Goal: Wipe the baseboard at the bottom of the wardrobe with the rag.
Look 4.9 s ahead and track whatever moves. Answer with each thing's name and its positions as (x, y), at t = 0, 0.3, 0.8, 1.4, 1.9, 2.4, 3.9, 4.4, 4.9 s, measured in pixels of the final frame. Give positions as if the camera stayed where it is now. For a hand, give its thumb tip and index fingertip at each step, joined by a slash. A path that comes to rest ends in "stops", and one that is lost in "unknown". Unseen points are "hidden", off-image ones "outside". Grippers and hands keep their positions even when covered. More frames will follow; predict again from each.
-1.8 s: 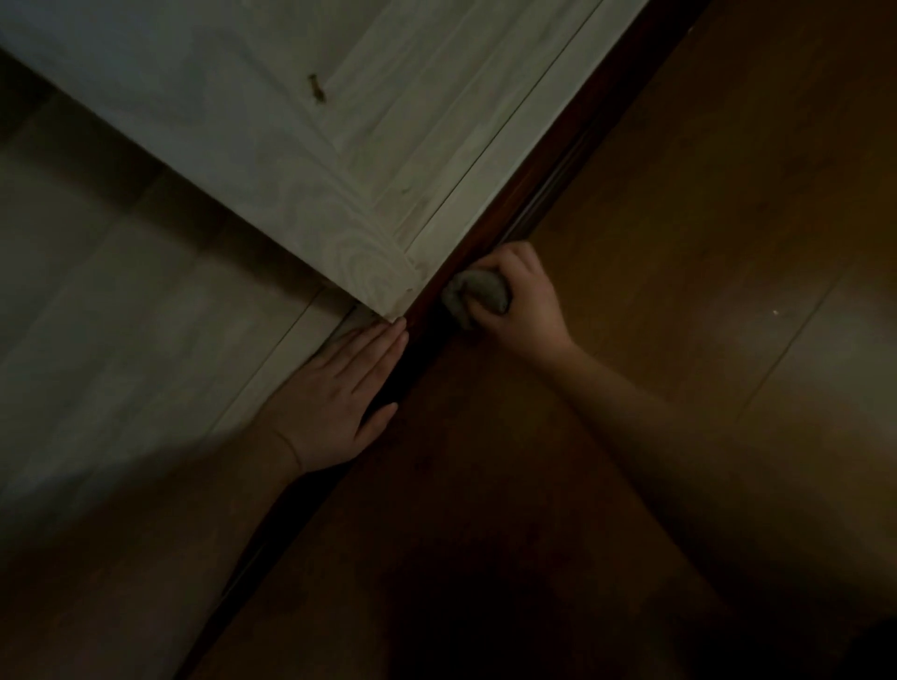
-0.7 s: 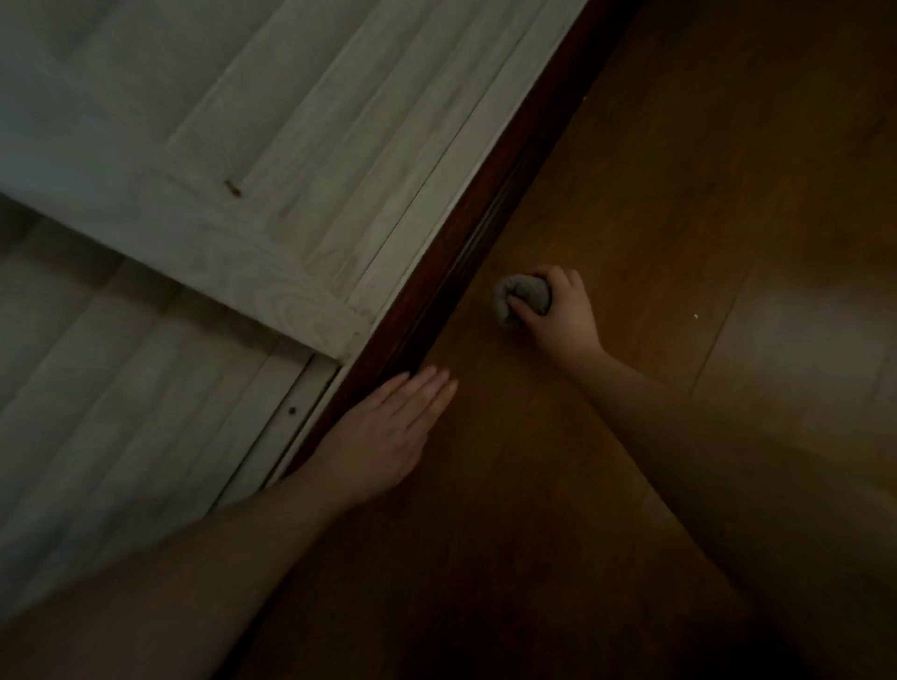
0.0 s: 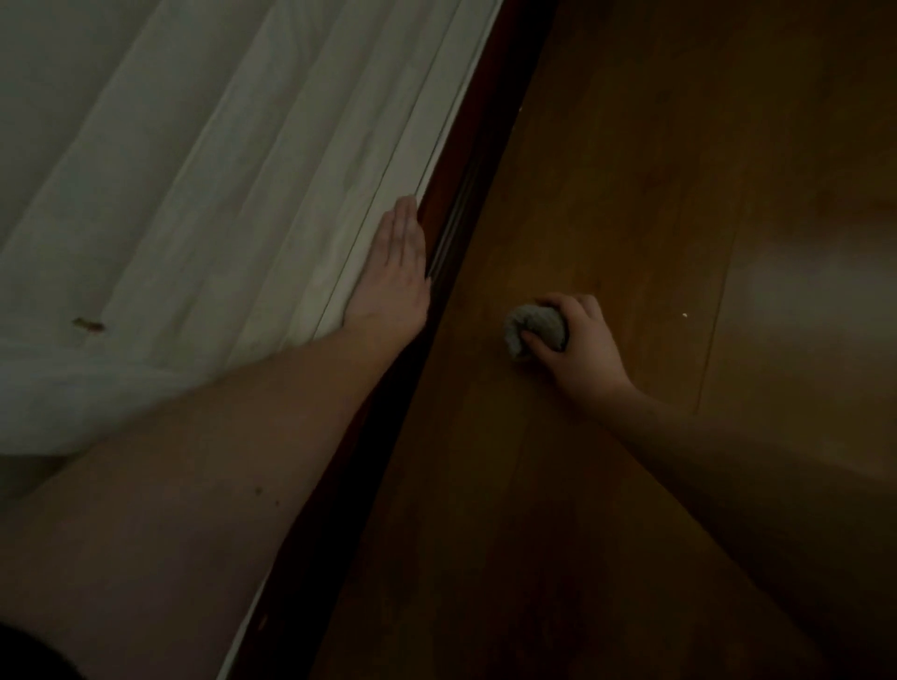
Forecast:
gray rolled rag: (534, 331) (545, 270) (510, 264) (473, 278) (475, 255) (526, 122) (508, 123) (450, 256) (458, 231)
left hand: (433, 272)/(411, 214) (435, 267)/(409, 200) (419, 261)/(408, 213) stops
right hand: (524, 330)/(537, 295) (536, 288)/(557, 241) (502, 275)/(512, 239) (473, 288)/(471, 256) (478, 264)/(472, 236) (524, 131)/(535, 102) (506, 135)/(516, 107) (451, 266)/(443, 231) (466, 239)/(457, 208)

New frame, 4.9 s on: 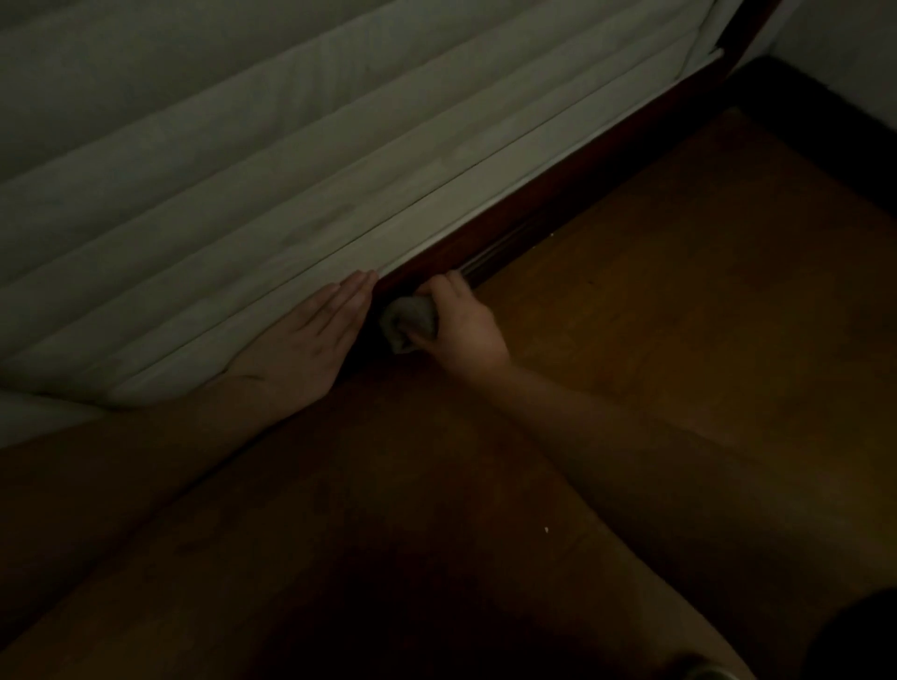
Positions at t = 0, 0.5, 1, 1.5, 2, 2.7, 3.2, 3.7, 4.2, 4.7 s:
gray rolled rag: (408, 321) (567, 216) (515, 324) (763, 247) (707, 205) (524, 282) (519, 271) (623, 207) (554, 273) (555, 243)
left hand: (346, 339)/(361, 283) (348, 344)/(364, 287) (422, 342)/(457, 293) (536, 199)/(527, 147) (523, 218)/(517, 214) (519, 219)/(534, 191) (510, 247)/(533, 197) (515, 248)/(541, 190) (521, 240)/(551, 176) (521, 239)/(553, 171)
right hand: (409, 334)/(421, 299) (565, 224)/(590, 206) (506, 334)/(532, 303) (745, 270)/(771, 208) (678, 210)/(715, 177) (521, 294)/(535, 265) (519, 278)/(530, 252) (623, 212)/(640, 193) (545, 283)/(562, 258) (555, 251)/(563, 224)

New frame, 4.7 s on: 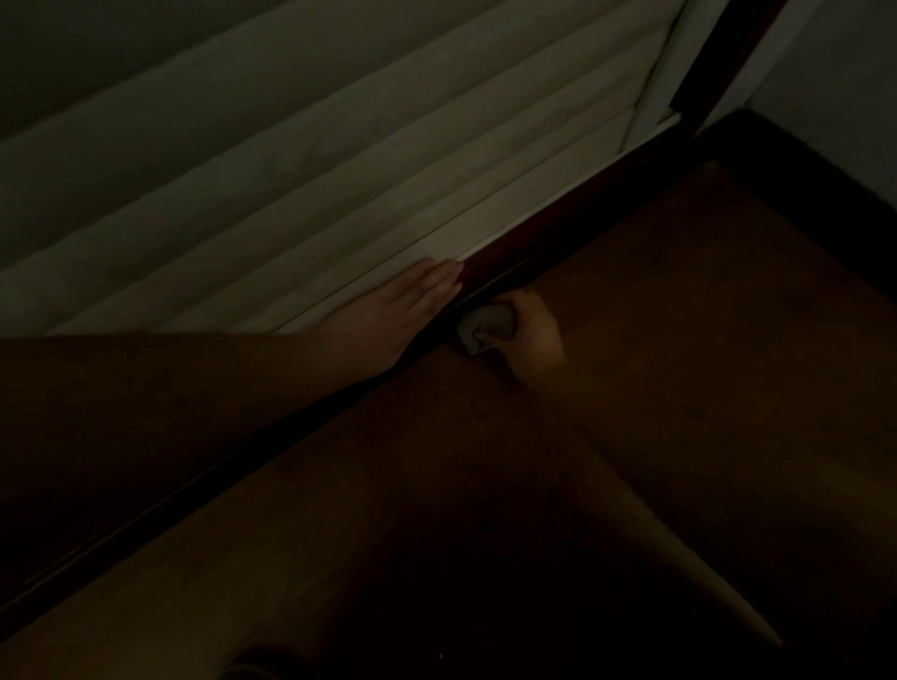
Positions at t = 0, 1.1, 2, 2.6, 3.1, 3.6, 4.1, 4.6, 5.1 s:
gray rolled rag: (485, 325) (470, 325) (508, 297) (575, 240) (665, 181) (785, 237) (758, 248) (714, 212) (654, 260)
white louvered sliding wardrobe door: (301, 147) (301, 147) (301, 147) (301, 147) (301, 147) (301, 147) (301, 147) outside outside
left hand: (428, 337)/(457, 270) (444, 299)/(479, 255) (483, 268)/(515, 224) (498, 262)/(536, 220) (510, 258)/(546, 214) (621, 220)/(652, 172) (717, 130)/(743, 77) (677, 111)/(687, 78) (611, 150)/(577, 153)
right hand: (484, 335)/(496, 303) (461, 327)/(483, 304) (502, 300)/(524, 276) (570, 246)/(592, 236) (658, 185)/(679, 158) (765, 246)/(782, 218) (745, 253)/(764, 228) (703, 223)/(721, 187) (647, 259)/(673, 239)

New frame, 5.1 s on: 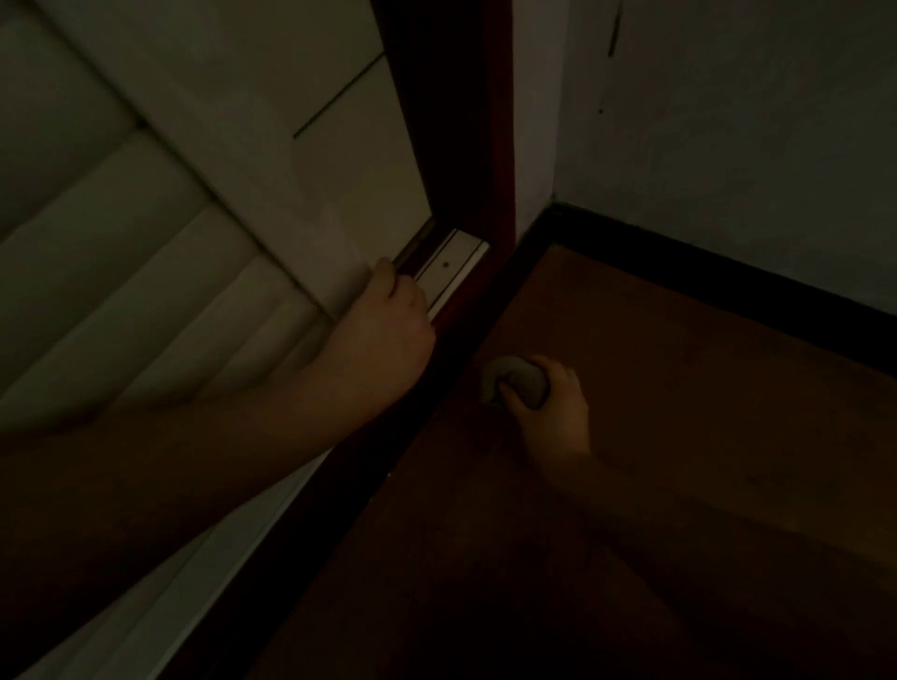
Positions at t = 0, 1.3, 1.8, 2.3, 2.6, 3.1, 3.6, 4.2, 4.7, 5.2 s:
gray rolled rag: (513, 381) (500, 339) (557, 265) (487, 392) (452, 403) (507, 329) (563, 235) (601, 246) (548, 241) (541, 249)
white louvered sliding wardrobe door: (126, 259) (257, 263) stops
left hand: (404, 332)/(383, 335) (474, 294)/(466, 254) (471, 289)/(467, 253) (476, 294)/(472, 252) (475, 292)/(473, 251) (467, 300)/(475, 254) (470, 296)/(475, 257) stops
right hand: (505, 385)/(524, 355) (490, 355)/(508, 328) (552, 277)/(573, 255) (480, 404)/(497, 371) (443, 413)/(455, 385) (500, 338)/(519, 310) (554, 237)/(579, 230) (597, 247)/(625, 251) (538, 247)/(575, 227) (527, 259)/(554, 239)

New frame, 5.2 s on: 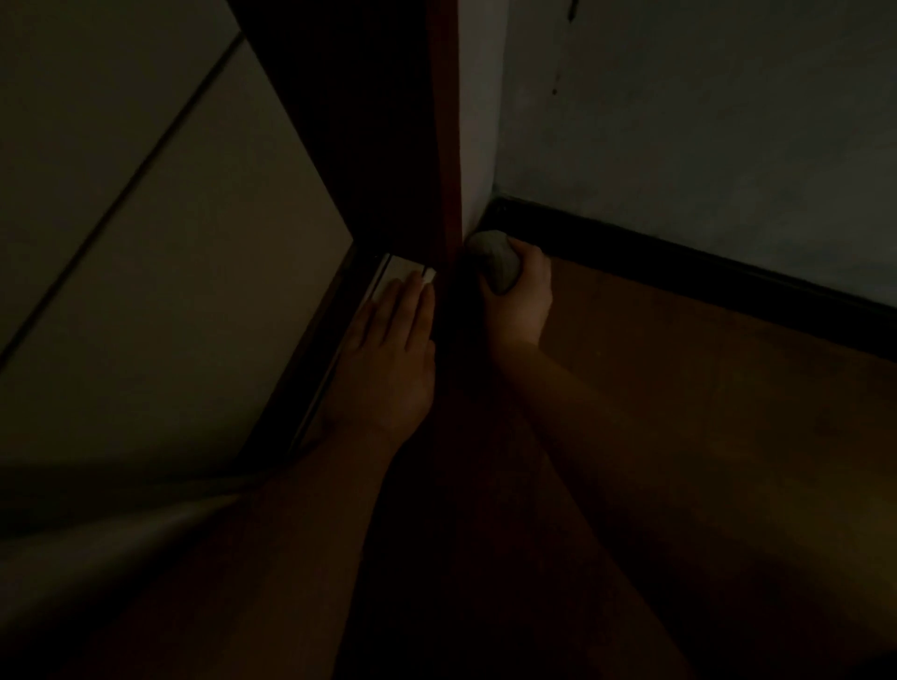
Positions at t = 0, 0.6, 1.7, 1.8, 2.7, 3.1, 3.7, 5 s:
gray rolled rag: (493, 259) (512, 216) (511, 253) (513, 250) (742, 315) (717, 343) (642, 307) (608, 257)
left hand: (426, 337)/(417, 289) (424, 337)/(417, 287) (429, 339)/(416, 288) (428, 340)/(417, 288) (433, 345)/(419, 290) (546, 441)/(543, 374) (572, 434)/(566, 377) (567, 428)/(558, 384)
right hand: (479, 274)/(505, 244) (496, 218)/(527, 216) (502, 265)/(524, 248) (504, 256)/(530, 244) (733, 321)/(766, 311) (704, 352)/(738, 333) (626, 316)/(658, 298) (592, 265)/(635, 242)

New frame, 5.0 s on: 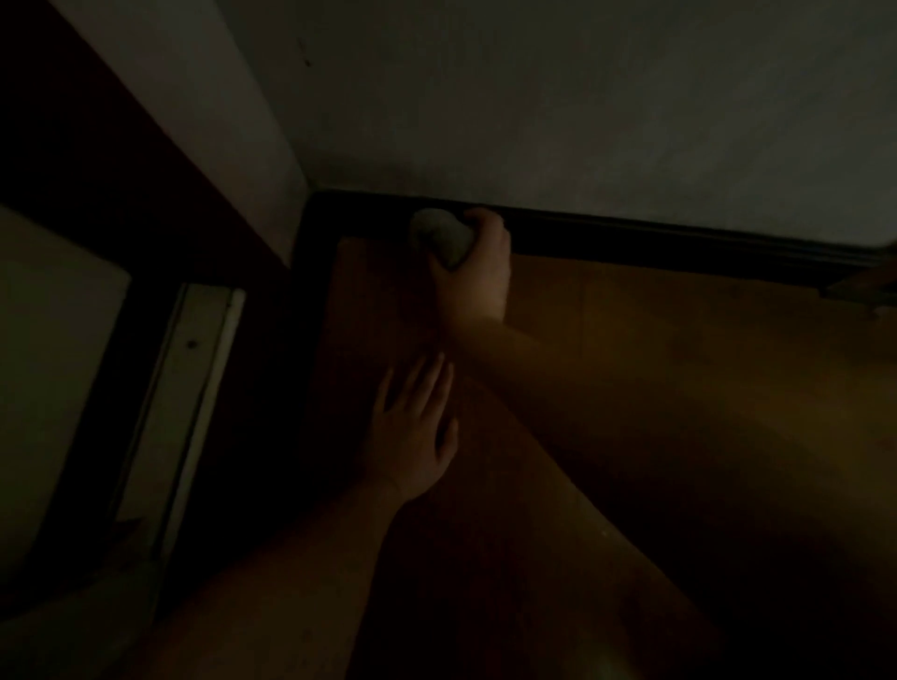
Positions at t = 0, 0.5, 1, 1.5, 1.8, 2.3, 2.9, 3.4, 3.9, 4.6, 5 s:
gray rolled rag: (442, 236) (368, 221) (578, 246) (540, 237) (369, 200) (390, 191) (724, 236) (616, 281) (715, 280) (840, 294) (721, 284)
left hand: (453, 418)/(440, 375) (454, 448)/(446, 425) (456, 418)/(447, 368) (456, 419)/(444, 367) (452, 429)/(439, 407) (458, 413)/(444, 384) (456, 412)/(442, 366) (582, 383)/(555, 335) (580, 392)/(548, 345) (577, 391)/(551, 342) (584, 393)/(555, 340)
right hand: (426, 247)/(465, 214) (354, 235)/(382, 220) (563, 258)/(593, 239) (519, 252)/(554, 234) (343, 204)/(387, 197) (371, 194)/(405, 189) (698, 240)/(735, 239) (608, 291)/(639, 274) (704, 284)/(731, 272) (846, 300)/(870, 290) (710, 293)/(739, 279)

